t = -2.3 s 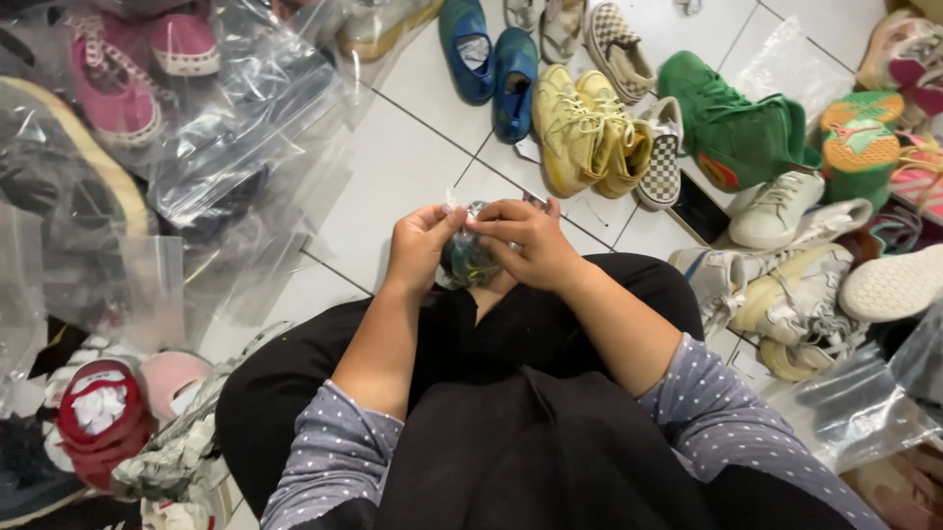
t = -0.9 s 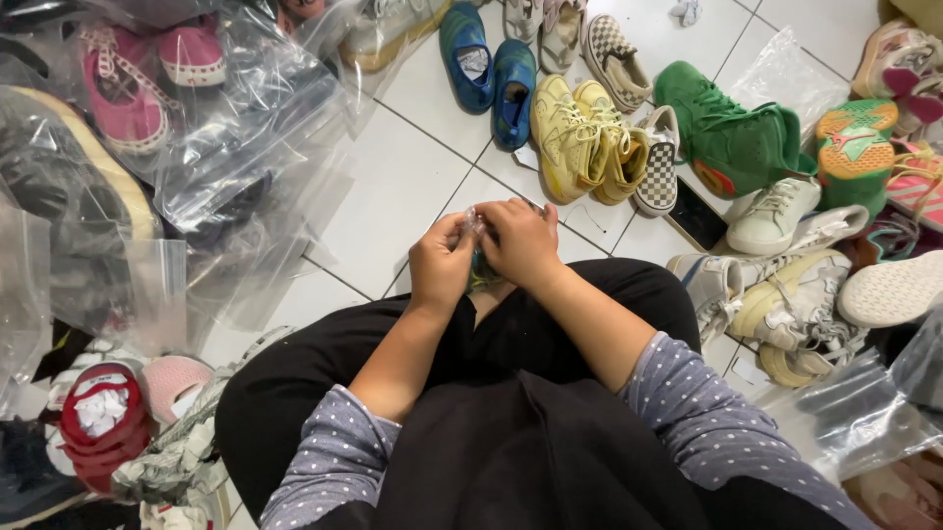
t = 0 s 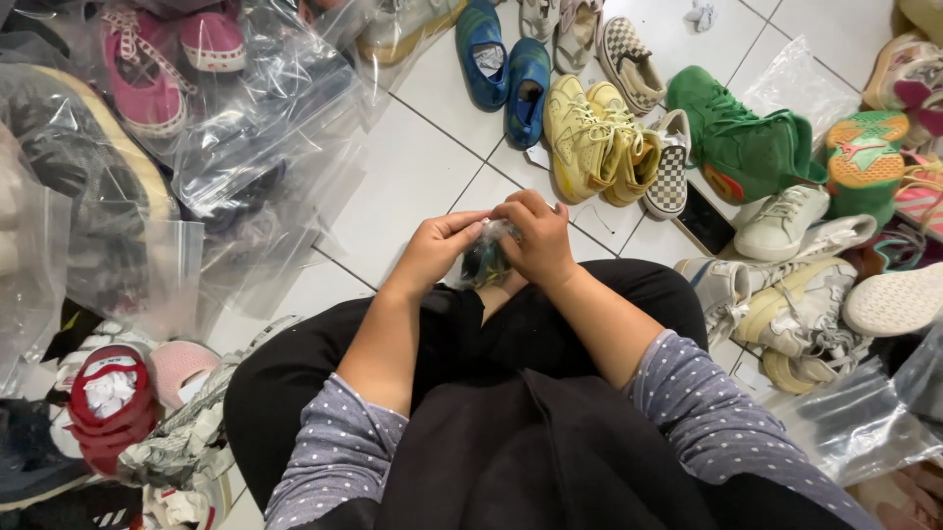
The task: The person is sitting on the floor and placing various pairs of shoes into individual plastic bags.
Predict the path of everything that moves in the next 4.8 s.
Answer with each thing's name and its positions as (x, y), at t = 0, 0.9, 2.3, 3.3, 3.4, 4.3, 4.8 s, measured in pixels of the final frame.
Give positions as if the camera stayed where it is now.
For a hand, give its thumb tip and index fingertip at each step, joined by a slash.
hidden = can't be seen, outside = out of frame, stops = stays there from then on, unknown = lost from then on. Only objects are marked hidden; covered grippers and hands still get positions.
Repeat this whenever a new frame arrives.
bagged pair of teal and yellow shoes: (486, 258) (478, 257) (468, 261) outside outside outside outside
left hand: (482, 224)/(490, 210) (470, 209)/(480, 209) (462, 202)/(469, 207) (455, 195)/(464, 210) (455, 196)/(464, 212) (460, 219)/(453, 225) (527, 297)/(520, 269)
right hand: (506, 231)/(496, 218) (487, 225)/(482, 216) (478, 244)/(472, 234) outside/(552, 5) outside (503, 131)/(497, 122) (699, 257)/(707, 238)

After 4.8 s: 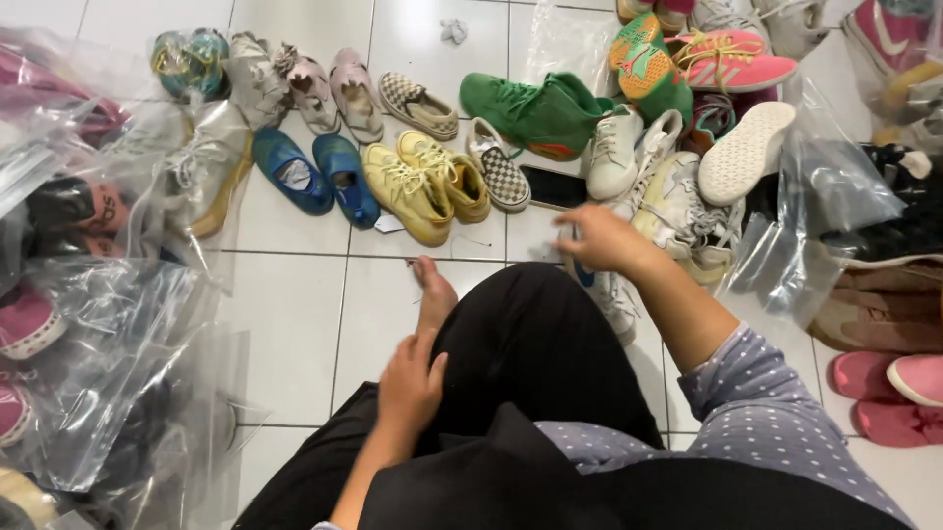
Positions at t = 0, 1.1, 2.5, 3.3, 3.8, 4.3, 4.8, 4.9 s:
clear plastic bag: (567, 41) (567, 41) (234, 296) (300, 257) (294, 271) (276, 326) stops
left hand: (444, 355)/(428, 332) (431, 368)/(423, 345) (283, 350)/(282, 346) (245, 340)/(250, 351) (231, 350)/(200, 362) (333, 323)/(323, 320) (314, 324)/(308, 319) (332, 332)/(319, 314)
right hand: (554, 238)/(554, 216) (561, 85)/(587, 97) (324, 367)/(308, 348) (376, 206)/(382, 204) (373, 211)/(382, 210) (334, 311)/(335, 316) (334, 311)/(327, 278) (334, 283)/(342, 282)

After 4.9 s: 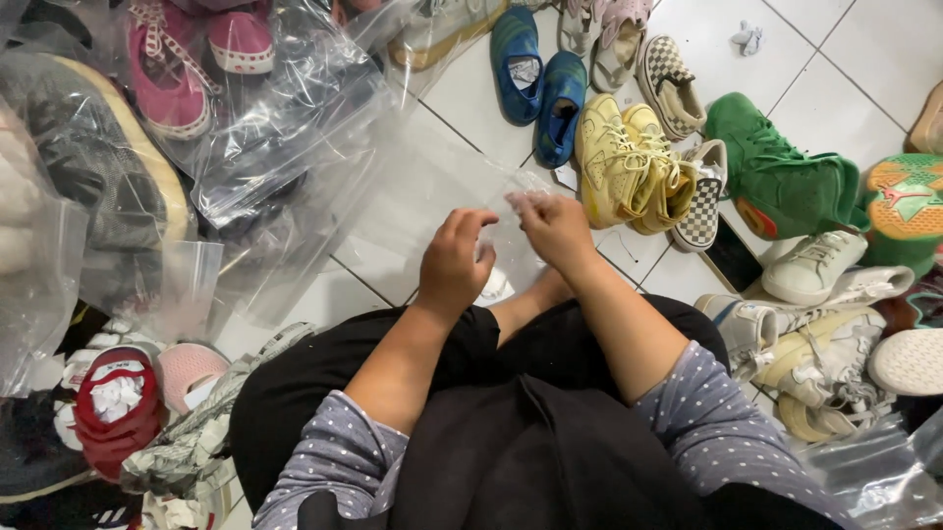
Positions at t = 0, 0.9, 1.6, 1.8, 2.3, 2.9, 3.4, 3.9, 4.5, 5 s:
clear plastic bag: (439, 199) (468, 134) (465, 182) (465, 185) (459, 187) (456, 194) (449, 193) (465, 167) (462, 153) (469, 152)
checkered slip-on shoe with paper stuffing: (700, 197) (700, 197) (700, 197) (702, 194) (753, 149) (742, 52) (715, 68) (755, 28) (560, 228) (565, 254)
checkered slip-on shoe: (669, 87) (669, 87) (669, 87) (669, 87) (669, 87) (669, 87) (670, 75) (697, 71) (520, 279) (498, 316)
left hand: (486, 243)/(490, 220) (462, 239)/(473, 240) (463, 244)/(472, 234) (459, 243)/(466, 232) (459, 240)/(466, 233) (458, 235)/(460, 232) (446, 240)/(455, 226) (434, 235)/(449, 217) (427, 241)/(421, 198) (423, 234)/(428, 193)
right hand: (517, 202)/(519, 205) (564, 197)/(564, 210) (720, 169)/(716, 168) (721, 169)/(718, 169) (777, 151)/(789, 132) (732, 80)/(743, 82) (674, 136)/(690, 118) (701, 109)/(721, 95) (553, 294)/(559, 276) (564, 302)/(558, 259)

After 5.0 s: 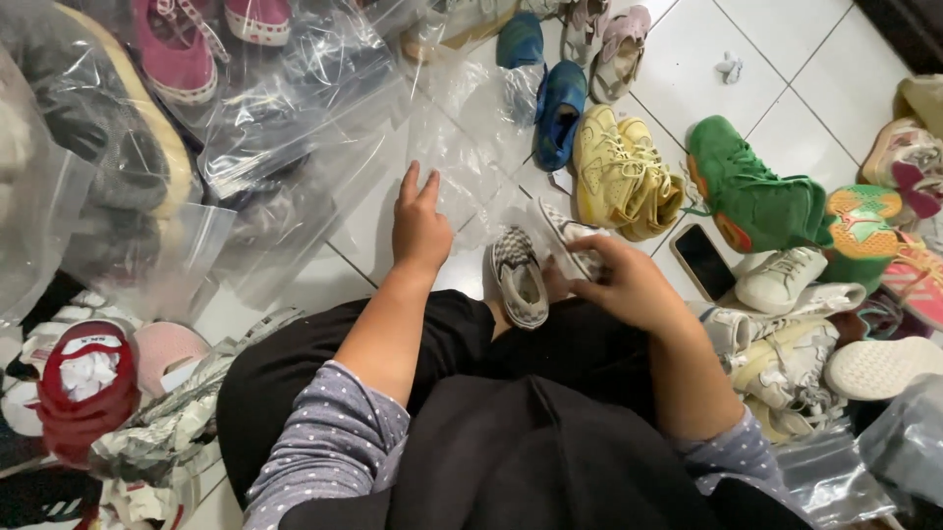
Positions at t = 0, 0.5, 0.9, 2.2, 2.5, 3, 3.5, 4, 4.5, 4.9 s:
clear plastic bag: (464, 147) (473, 132) (462, 115) (443, 150) (457, 150) (479, 164) (504, 176) (503, 170) (496, 163) (487, 154)
checkered slip-on shoe with paper stuffing: (572, 243) (492, 256) (507, 233) (487, 187) (497, 184) (516, 181) (531, 167) (534, 170) (522, 167) (511, 142)
left hand: (427, 218)/(435, 177) (444, 223)/(443, 176) (443, 216)/(457, 183) (491, 179)/(443, 196) (506, 201)/(452, 194) (510, 245)/(483, 197) (492, 265)/(503, 202) (485, 240)/(477, 236) (466, 250)/(482, 218) (457, 230)/(466, 200)
right hand: (569, 289)/(565, 248) (530, 331)/(526, 301) (533, 300)/(527, 278) (482, 271)/(485, 253) (488, 266)/(493, 248) (500, 244)/(514, 237) (515, 233)/(535, 224) (512, 240)/(515, 229) (518, 248)/(516, 232) (522, 325)/(530, 306)

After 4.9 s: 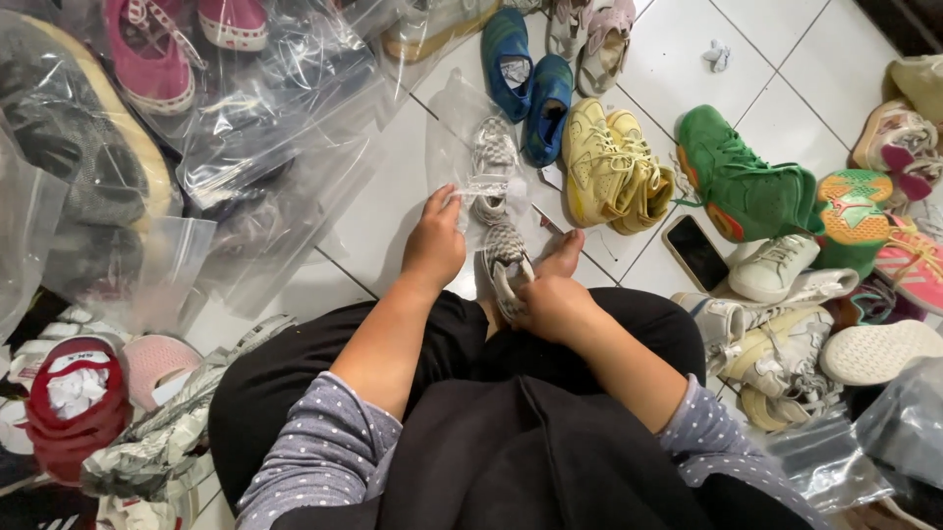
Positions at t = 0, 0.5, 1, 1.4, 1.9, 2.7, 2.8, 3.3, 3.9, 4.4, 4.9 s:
clear plastic bag: (476, 155) (473, 149) (474, 134) (472, 148) (461, 181) (453, 198) (455, 197) (455, 181) (441, 173) (441, 182) (432, 175)
checkered slip-on shoe with paper stuffing: (495, 162) (495, 162) (495, 162) (495, 162) (496, 175) (487, 191) (488, 186) (485, 178) (461, 163) (461, 163) (447, 148)
checkered slip-on shoe: (507, 268) (531, 256) (498, 226) (473, 182) (475, 205) (447, 214) (449, 210) (441, 198) (419, 191) (419, 191) (407, 188)
left hand: (449, 232)/(458, 202) (452, 225)/(457, 199) (463, 235)/(483, 207) (484, 254)/(505, 221) (449, 193)/(430, 183) (413, 186)/(435, 213) (429, 186)/(428, 212) (521, 256)/(511, 235) (499, 241)/(497, 235) (520, 290)/(521, 271) (487, 259)/(465, 214)
right hand: (518, 325)/(525, 305) (562, 311)/(557, 297) (508, 280)/(509, 267) (496, 247)/(499, 235) (484, 258)/(495, 244) (489, 268)/(501, 263) (498, 263)/(507, 256) (499, 272)/(511, 256) (492, 270)/(503, 257) (517, 228)/(521, 208) (514, 249)/(514, 256)

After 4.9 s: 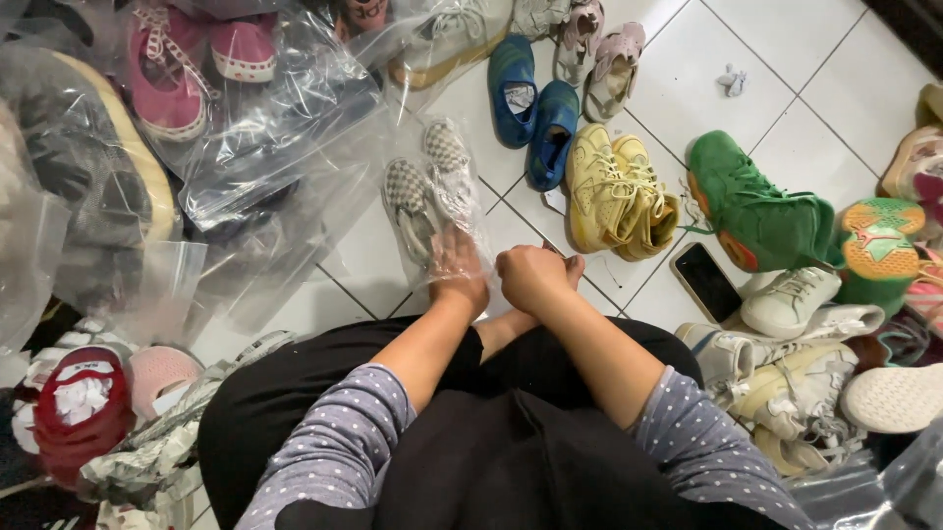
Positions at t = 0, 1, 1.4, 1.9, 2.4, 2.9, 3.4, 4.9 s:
clear plastic bag: (435, 199) (437, 194) (442, 183) (447, 182) (461, 191) (465, 203) (466, 201) (470, 214)
checkered slip-on shoe with paper stuffing: (452, 172) (458, 159) (459, 153) (474, 156) (480, 164) (480, 164) (480, 164) (486, 184)
checkered slip-on shoe: (411, 211) (415, 198) (418, 178) (430, 164) (441, 187) stops
left hand: (489, 281)/(469, 236) (507, 314)/(458, 260) (494, 298)/(443, 245) (490, 296)/(445, 233) (499, 283)/(480, 254) (457, 280)/(458, 261) (466, 287)/(478, 267) (443, 247)/(438, 248)
right hand: (511, 274)/(511, 281) (471, 263)/(466, 263) (477, 261)/(471, 260) (481, 263)/(475, 261) (509, 233)/(511, 228) (476, 286)/(474, 280) (476, 292)/(476, 286) (525, 263)/(522, 237)

